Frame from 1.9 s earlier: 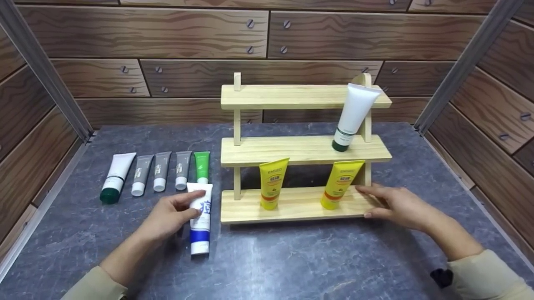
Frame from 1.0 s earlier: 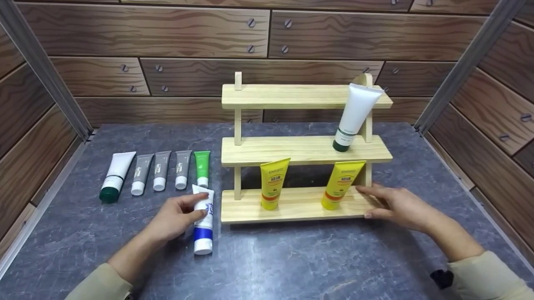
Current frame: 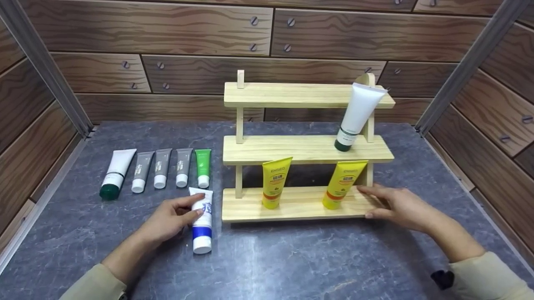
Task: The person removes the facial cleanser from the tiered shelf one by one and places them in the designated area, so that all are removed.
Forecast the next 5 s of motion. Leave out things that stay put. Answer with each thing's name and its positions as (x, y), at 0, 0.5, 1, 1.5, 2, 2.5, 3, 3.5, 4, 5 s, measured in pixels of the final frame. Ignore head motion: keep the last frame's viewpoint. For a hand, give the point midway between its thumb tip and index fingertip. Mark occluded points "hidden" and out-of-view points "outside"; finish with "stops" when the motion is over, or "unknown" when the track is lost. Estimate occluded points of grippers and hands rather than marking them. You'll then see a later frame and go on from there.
white tube with dark green cap: (356, 117) (356, 117) (356, 117) (356, 117) (356, 117) (356, 117) (356, 117) (356, 119) (357, 118) (332, 119)
left hand: (214, 205) (213, 205) (214, 207) (207, 195) (238, 161) (306, 135) (356, 115) (375, 112) (372, 118) (345, 117)

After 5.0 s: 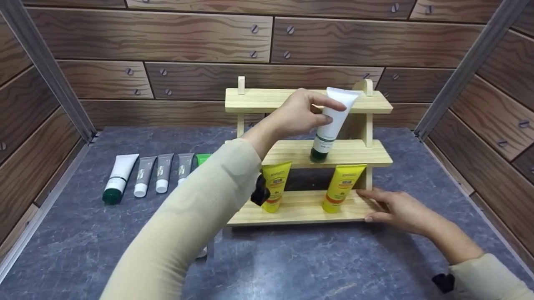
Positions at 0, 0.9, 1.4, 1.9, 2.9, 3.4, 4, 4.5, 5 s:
white tube with dark green cap: (331, 124) (278, 117) (224, 130) (191, 149) (166, 181) (163, 199) (167, 212) (168, 222) (169, 227)
left hand: (343, 122) (288, 114) (234, 128) (201, 144) (177, 170) (176, 182) (183, 193) (184, 203) (185, 208)

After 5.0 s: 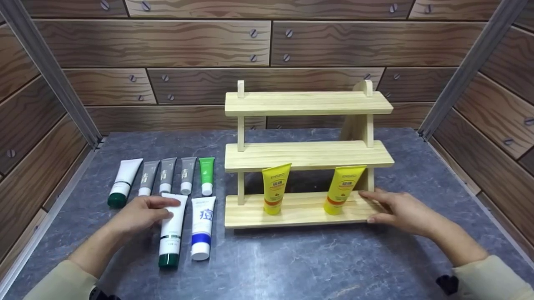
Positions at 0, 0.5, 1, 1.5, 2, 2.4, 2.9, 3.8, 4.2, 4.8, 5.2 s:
left hand: (188, 211) (189, 212) (192, 211) (193, 212) (190, 211) (191, 211) (187, 212) (203, 194) (238, 190) (272, 190) (283, 190)

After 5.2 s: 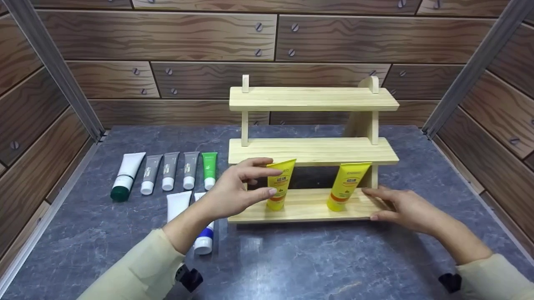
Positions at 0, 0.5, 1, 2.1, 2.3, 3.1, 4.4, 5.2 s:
yellow cleanser tube: (279, 185) (278, 185) (278, 185) (267, 185) (259, 182) (215, 168) (167, 180) (146, 195)
left hand: (287, 186) (292, 190) (292, 192) (279, 181) (270, 176) (226, 160) (180, 170) (159, 180)

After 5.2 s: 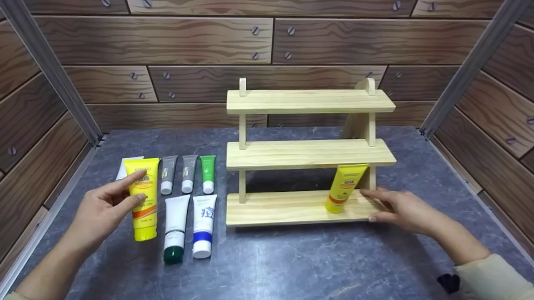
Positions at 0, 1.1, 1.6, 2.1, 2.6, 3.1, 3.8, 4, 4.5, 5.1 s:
yellow cleanser tube: (144, 199) (141, 217) (141, 224) (144, 229) stops
left hand: (157, 184) (157, 203) (157, 208) (160, 213) (161, 215) (162, 215) (167, 214) (165, 215) stops

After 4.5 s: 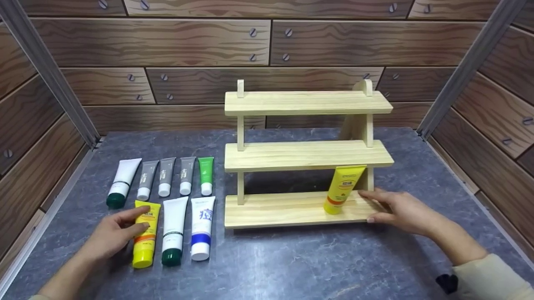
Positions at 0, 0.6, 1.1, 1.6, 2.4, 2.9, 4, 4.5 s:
left hand: (162, 217) (161, 217) (158, 218) (153, 216) (170, 199) (208, 187) (335, 188) (354, 194)

